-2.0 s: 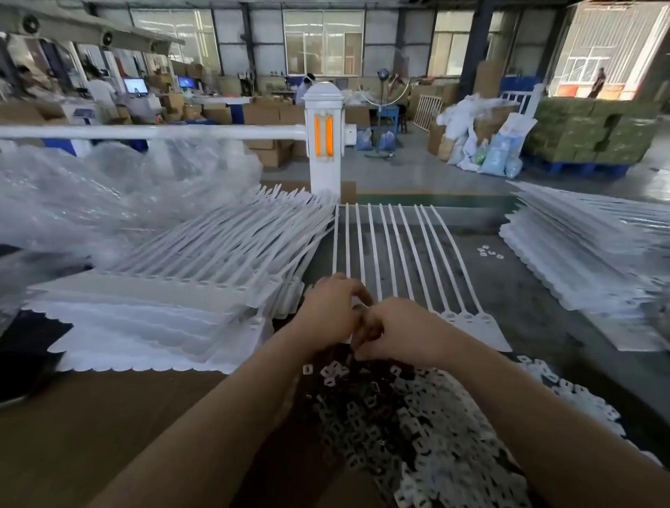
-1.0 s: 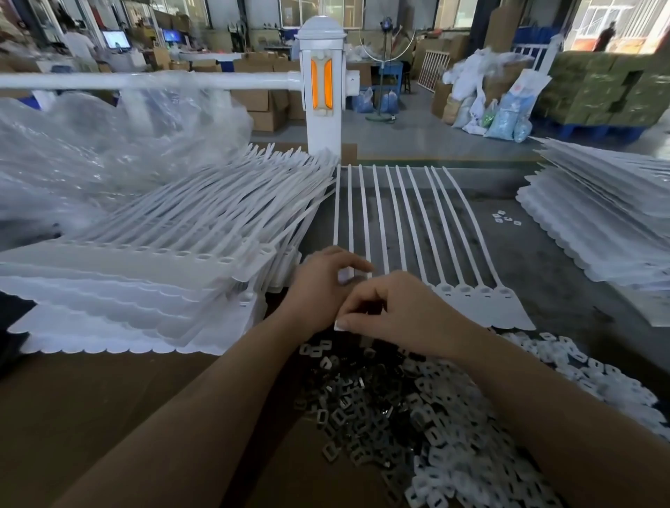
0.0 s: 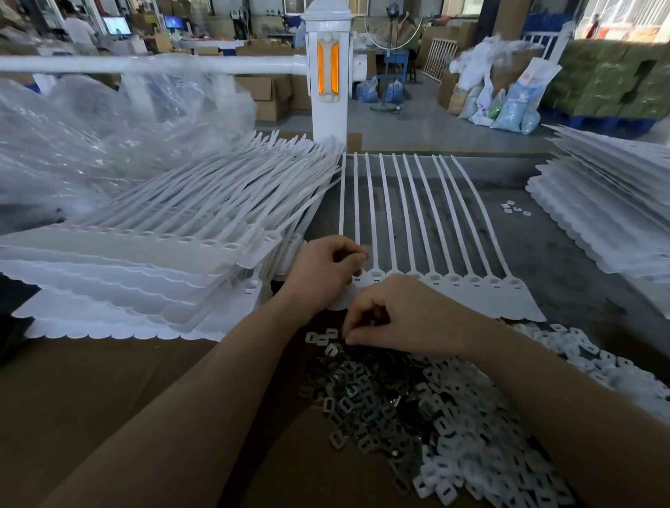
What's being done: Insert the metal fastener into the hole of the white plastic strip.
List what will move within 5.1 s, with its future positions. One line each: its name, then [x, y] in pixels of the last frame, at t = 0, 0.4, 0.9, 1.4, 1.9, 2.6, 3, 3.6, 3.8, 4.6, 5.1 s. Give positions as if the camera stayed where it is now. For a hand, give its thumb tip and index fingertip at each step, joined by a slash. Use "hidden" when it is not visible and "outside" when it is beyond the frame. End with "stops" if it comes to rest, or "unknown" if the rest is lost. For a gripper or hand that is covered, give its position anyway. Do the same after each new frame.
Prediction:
small metal fastener: [347, 342] [365, 271] [383, 255] [394, 251] [384, 255] [382, 255] [379, 253] [364, 269] stops
left hand: [360, 253]/[367, 256] [356, 246]/[366, 247] [342, 243]/[349, 237] [384, 279]/[380, 256] [371, 246]/[378, 249] [373, 251]/[382, 259] [379, 249]/[377, 259] [350, 266]/[354, 245] [349, 266]/[354, 248] [341, 265]/[351, 247] [341, 264]/[352, 250]
right hand: [342, 336]/[339, 335] [369, 267]/[367, 271] [386, 247]/[385, 257] [400, 244]/[395, 251] [390, 246]/[385, 254] [386, 246]/[381, 255] [379, 244]/[375, 251] [366, 257]/[365, 260] [364, 259]/[365, 261] [358, 272]/[357, 276] [352, 319]/[344, 315]

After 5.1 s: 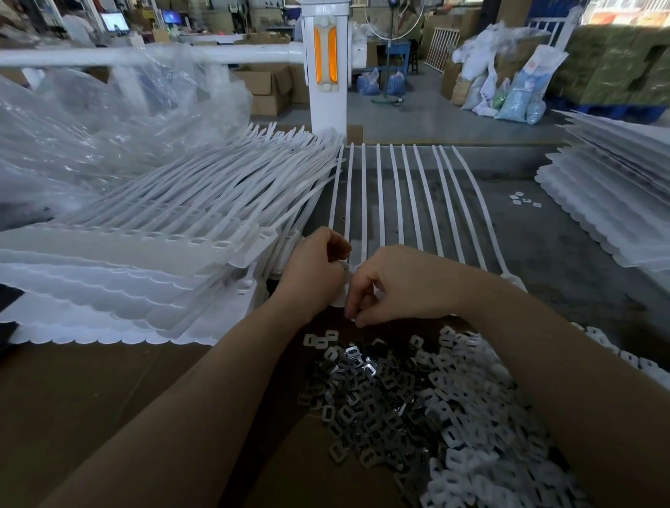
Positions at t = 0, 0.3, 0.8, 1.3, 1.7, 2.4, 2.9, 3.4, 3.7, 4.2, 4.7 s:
small white plastic cap: [354, 319] [378, 239] [380, 239] [376, 243] [373, 242] [370, 247] [362, 268] [362, 270] [361, 270] [362, 271] hidden
left hand: [340, 262]/[350, 247] [347, 264]/[353, 252] [350, 260]/[369, 258] [353, 257]/[372, 255] [355, 258]/[372, 256] [351, 262]/[363, 261] [348, 265]/[349, 254] [348, 267]/[349, 258] [348, 265]/[348, 256] [347, 265]/[351, 254] [353, 260]/[370, 257]
right hand: [351, 321]/[342, 317] [379, 230]/[373, 230] [382, 231]/[379, 230] [377, 237]/[375, 234] [375, 239]/[373, 235] [373, 241]/[371, 240] [364, 255]/[360, 256] [361, 257]/[361, 260] [365, 256]/[362, 256] [363, 263]/[355, 261] [384, 243]/[367, 242]

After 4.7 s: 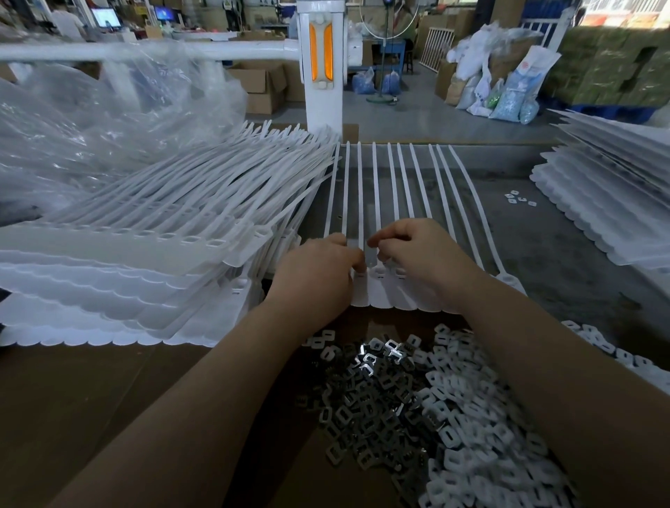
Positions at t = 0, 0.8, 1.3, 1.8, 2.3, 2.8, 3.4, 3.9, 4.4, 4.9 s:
small metal fastener: hidden hidden [365, 340] [376, 279] [373, 273] [372, 271] [375, 261] [378, 260] [385, 264] [383, 268]
left hand: [351, 258]/[368, 255] [346, 256]/[362, 256] [347, 258]/[362, 259] [360, 267]/[363, 259] [374, 279]/[368, 268] [373, 281]/[367, 264] [373, 267]/[371, 258] [375, 265]/[366, 250] [381, 286]/[372, 263] [381, 287]/[371, 263]
right hand: [382, 241]/[365, 240] [373, 355]/[358, 346] [361, 330]/[359, 332] [379, 276]/[379, 282] [376, 263]/[376, 271] [378, 284]/[373, 270] [378, 257]/[378, 266] [380, 254]/[377, 259] [384, 250]/[388, 259] [379, 261]/[389, 269]

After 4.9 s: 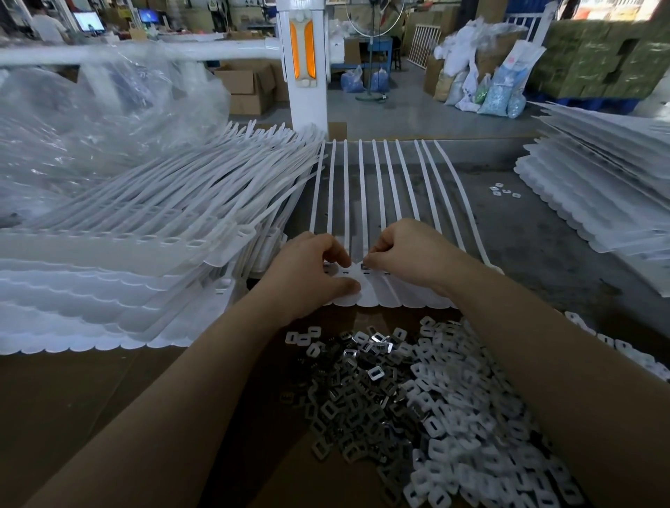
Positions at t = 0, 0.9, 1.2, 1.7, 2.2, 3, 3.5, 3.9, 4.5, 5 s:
small white plastic cap: hidden hidden [420, 329] [361, 270] [356, 265] [367, 246] [367, 257] [365, 265] [366, 268] hidden
left hand: [362, 285]/[352, 261] [434, 344]/[437, 331] [422, 325]/[419, 322] [352, 265]/[352, 274] [351, 261]/[361, 269] [350, 272]/[358, 272] [366, 293]/[362, 286] stops
right hand: [361, 259]/[371, 267] [366, 264]/[366, 267] [365, 262]/[364, 264] [369, 277]/[360, 263] [359, 271]/[355, 261] [367, 243]/[364, 242] [365, 252]/[369, 256] [363, 255]/[365, 260] [374, 256]/[361, 264] [380, 277]/[384, 277]

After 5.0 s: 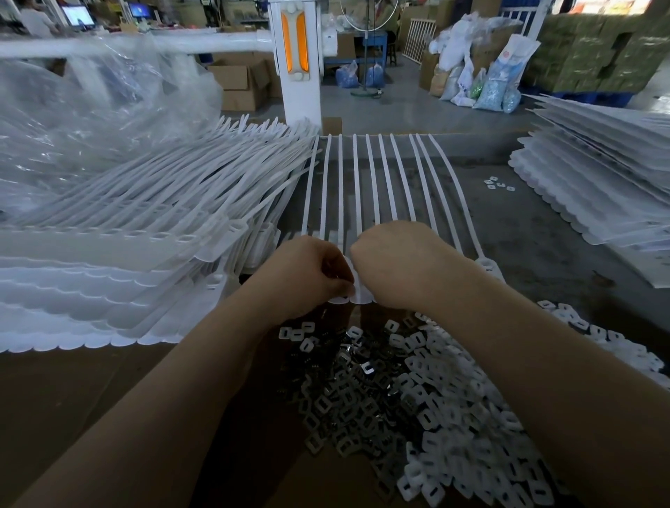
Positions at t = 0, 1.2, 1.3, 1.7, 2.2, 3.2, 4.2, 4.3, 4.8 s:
small metal fastener: hidden [351, 248] [351, 249] [351, 252] [360, 245] [376, 266] [374, 263] [374, 263] hidden
small white plastic cap: hidden hidden hidden [353, 328] [353, 328] [353, 328] [359, 328] [357, 328] [351, 242]
left hand: [354, 285]/[355, 281] [346, 251]/[352, 247] [347, 249]/[350, 244] [353, 252]/[348, 236] [358, 256]/[358, 249] [367, 287]/[367, 276] [361, 328]/[367, 319] [359, 328]/[361, 323] [350, 243]/[347, 239]
right hand: [372, 271]/[376, 270] [355, 245]/[349, 246] [356, 244]/[353, 245] [354, 249]/[355, 252] [365, 242]/[368, 248] [375, 260]/[380, 262] [371, 251]/[363, 253] [367, 249]/[362, 251] [348, 232]/[344, 239]

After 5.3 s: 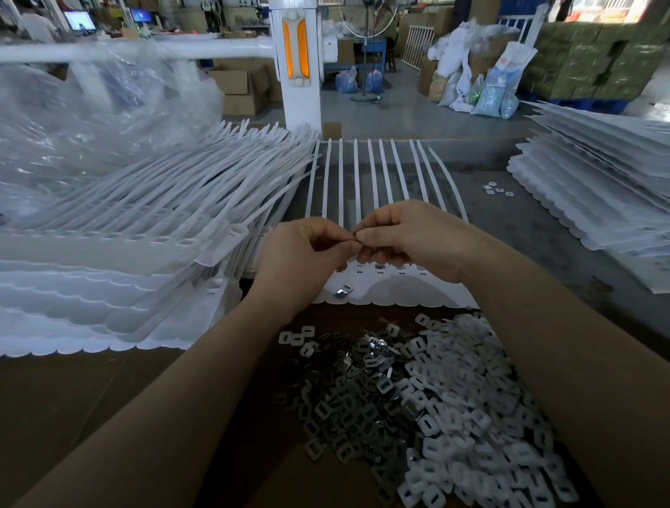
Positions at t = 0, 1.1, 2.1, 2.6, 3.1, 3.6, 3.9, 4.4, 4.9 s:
small white plastic cap: [357, 241] [364, 242] [382, 262] [379, 264] [381, 264] [381, 264] [381, 264] [380, 266] hidden
left hand: [356, 244]/[356, 244] [364, 248]/[365, 252] [371, 279]/[362, 273] [369, 281]/[361, 274] [371, 281]/[363, 274] [371, 280]/[364, 272] [371, 281]/[364, 274] [373, 279]/[365, 274] [325, 243]/[344, 243]
right hand: [359, 236]/[353, 243] [368, 242]/[364, 243] [383, 252]/[395, 256] [378, 257]/[391, 258] [380, 260]/[389, 262] [380, 263]/[390, 262] [381, 259]/[392, 258] [383, 254]/[388, 254] [355, 275]/[354, 269]

